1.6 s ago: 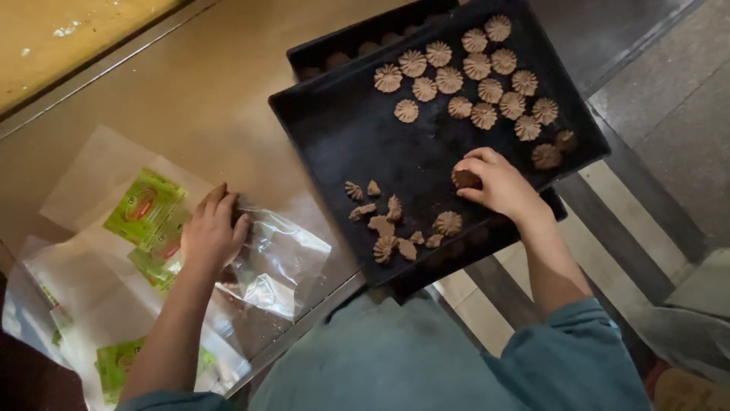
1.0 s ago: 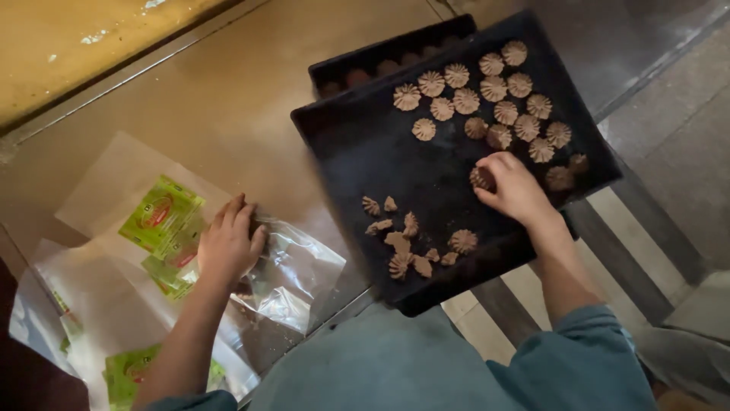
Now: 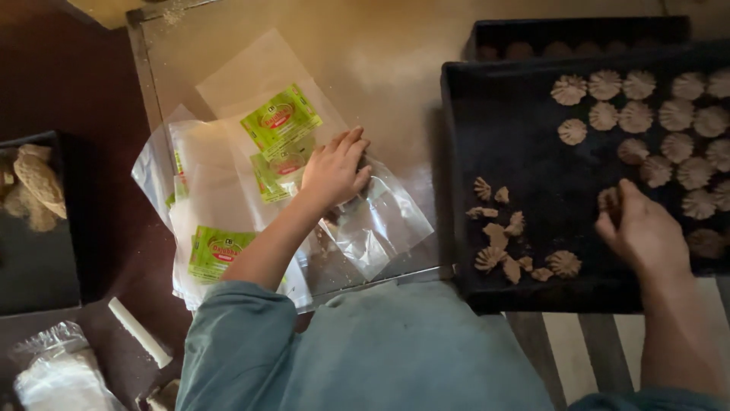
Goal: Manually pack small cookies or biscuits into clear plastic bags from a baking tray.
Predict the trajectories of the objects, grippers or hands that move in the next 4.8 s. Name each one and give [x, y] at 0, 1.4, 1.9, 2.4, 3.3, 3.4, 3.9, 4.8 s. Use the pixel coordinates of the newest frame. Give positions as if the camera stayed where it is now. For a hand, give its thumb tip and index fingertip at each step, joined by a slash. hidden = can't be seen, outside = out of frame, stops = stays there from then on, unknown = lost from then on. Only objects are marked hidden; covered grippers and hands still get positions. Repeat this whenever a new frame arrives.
clear plastic bag of cookies: [370, 217] [370, 217] [383, 202] [378, 205] [353, 179] [353, 176] [360, 179] [361, 177]
stack of brown ridged cookies: [610, 201] [437, 275] [430, 236] [407, 198] hidden hidden hidden hidden
left hand: [368, 171]/[364, 141] [375, 163]/[365, 135] [374, 165]/[361, 137] [375, 172]/[362, 143] [428, 208]/[420, 190] [432, 208]/[422, 197] [432, 202]/[432, 202] [362, 183]/[360, 142]
right hand: [608, 218]/[631, 185] [439, 284]/[442, 257] [427, 241]/[443, 221] [407, 204]/[415, 193] [399, 207]/[405, 191] [398, 208]/[407, 193] [391, 222]/[400, 198] [389, 212]/[391, 185]

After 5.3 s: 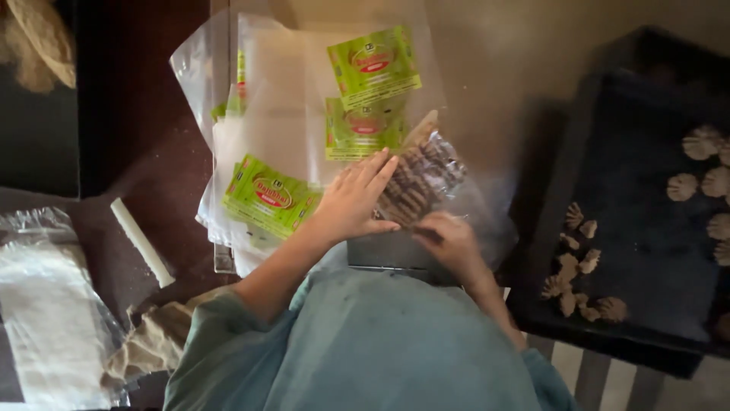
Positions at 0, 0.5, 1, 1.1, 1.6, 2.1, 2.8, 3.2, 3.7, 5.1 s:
clear plastic bag of cookies: [428, 185] [427, 185] [425, 185] [424, 187] [426, 187] [427, 187] [430, 191] [434, 191] [425, 192] [484, 223]
left hand: [395, 231]/[391, 157] [401, 231]/[387, 154] [397, 223]/[387, 154] [397, 223]/[387, 154] [401, 224]/[391, 151] [401, 222]/[390, 151] [430, 203]/[442, 151] [430, 208]/[438, 155] [420, 242]/[436, 185] [453, 257]/[459, 199]
right hand: [413, 238]/[420, 226] [407, 233]/[414, 228] [414, 228]/[419, 217] [413, 225]/[419, 214] [430, 221]/[442, 196] [440, 212]/[470, 179] [444, 203]/[465, 169] [445, 202]/[461, 166] [459, 247]/[462, 223] [509, 267]/[511, 251]

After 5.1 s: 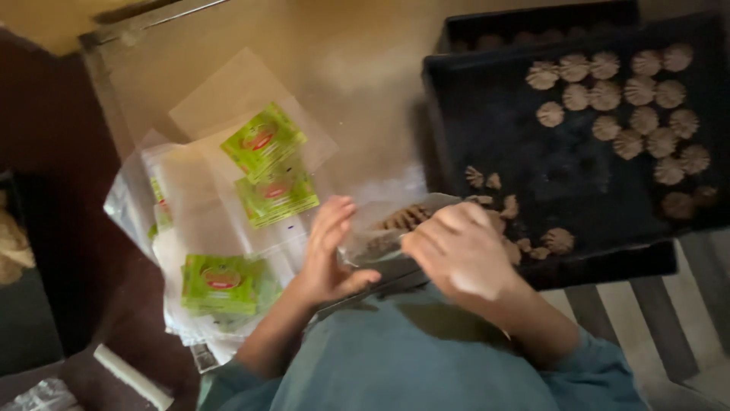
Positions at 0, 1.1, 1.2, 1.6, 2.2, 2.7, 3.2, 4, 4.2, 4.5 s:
clear plastic bag of cookies: [394, 228] [362, 252] [360, 249] [371, 251] [372, 256] [359, 237] [367, 198] [346, 195] [342, 204] [352, 201]
brown flower-shaped cookie: [550, 114] [548, 99] [546, 101] [522, 109] [393, 264] [391, 220] [389, 175] [365, 180] [359, 194] [368, 189]
small bunch of brown cookies: [605, 96] [605, 96] [605, 96] [605, 96] [605, 96] [605, 96] [633, 74] [668, 103] [652, 117] [639, 122]
left hand: [375, 267]/[350, 217] [365, 298]/[364, 295] [363, 295]/[363, 296] [362, 298]/[380, 298] [382, 299]/[395, 304] [353, 266]/[356, 270] [339, 243]/[342, 241] [309, 242]/[317, 235] [308, 237]/[321, 235] [322, 231]/[321, 232]
right hand: [415, 256]/[410, 242] [537, 115]/[548, 84] [534, 116]/[547, 83] [515, 133]/[517, 94] [453, 258]/[426, 225] [604, 101]/[618, 81] [589, 96]/[615, 63] [622, 127]/[635, 95] [615, 139]/[626, 104] [602, 150]/[603, 105]

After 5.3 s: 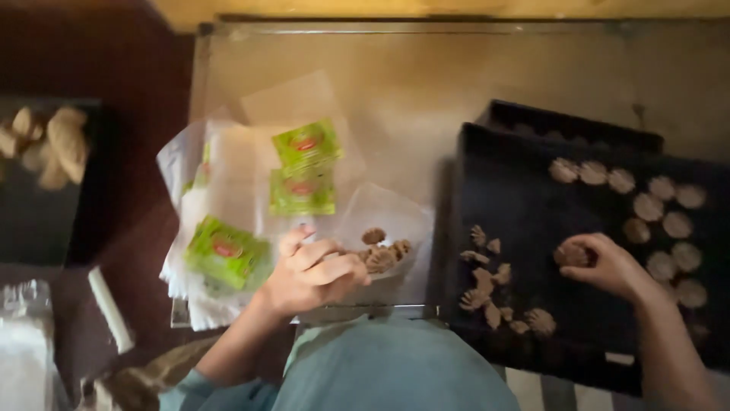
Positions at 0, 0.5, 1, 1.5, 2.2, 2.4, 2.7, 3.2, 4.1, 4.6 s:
clear plastic bag of cookies: [382, 240] [387, 262] [399, 260] [391, 211] [388, 218] [386, 222] [386, 222] [392, 230] [415, 84] [435, 29]
small bunch of brown cookies: [573, 255] [392, 231] hidden hidden hidden hidden hidden hidden hidden hidden
small bunch of brown cookies: [662, 266] [662, 266] [662, 266] [674, 255] [606, 247] [608, 251] [589, 238] [390, 226] hidden hidden
left hand: [361, 266]/[359, 268] [372, 286]/[375, 289] [355, 289]/[360, 296] [349, 240]/[352, 249] [369, 252]/[367, 245] [370, 253]/[366, 246] [373, 255]/[366, 248] [399, 280]/[387, 277] [327, 226]/[322, 204] [340, 206]/[335, 173]
right hand: [564, 271]/[568, 251] [406, 258]/[388, 231] [428, 260]/[414, 242] [654, 258]/[685, 242] [607, 264]/[628, 242] [601, 263]/[627, 238] [580, 248]/[601, 228] [392, 264]/[381, 246] [448, 55]/[445, 60] [454, 53]/[455, 47]

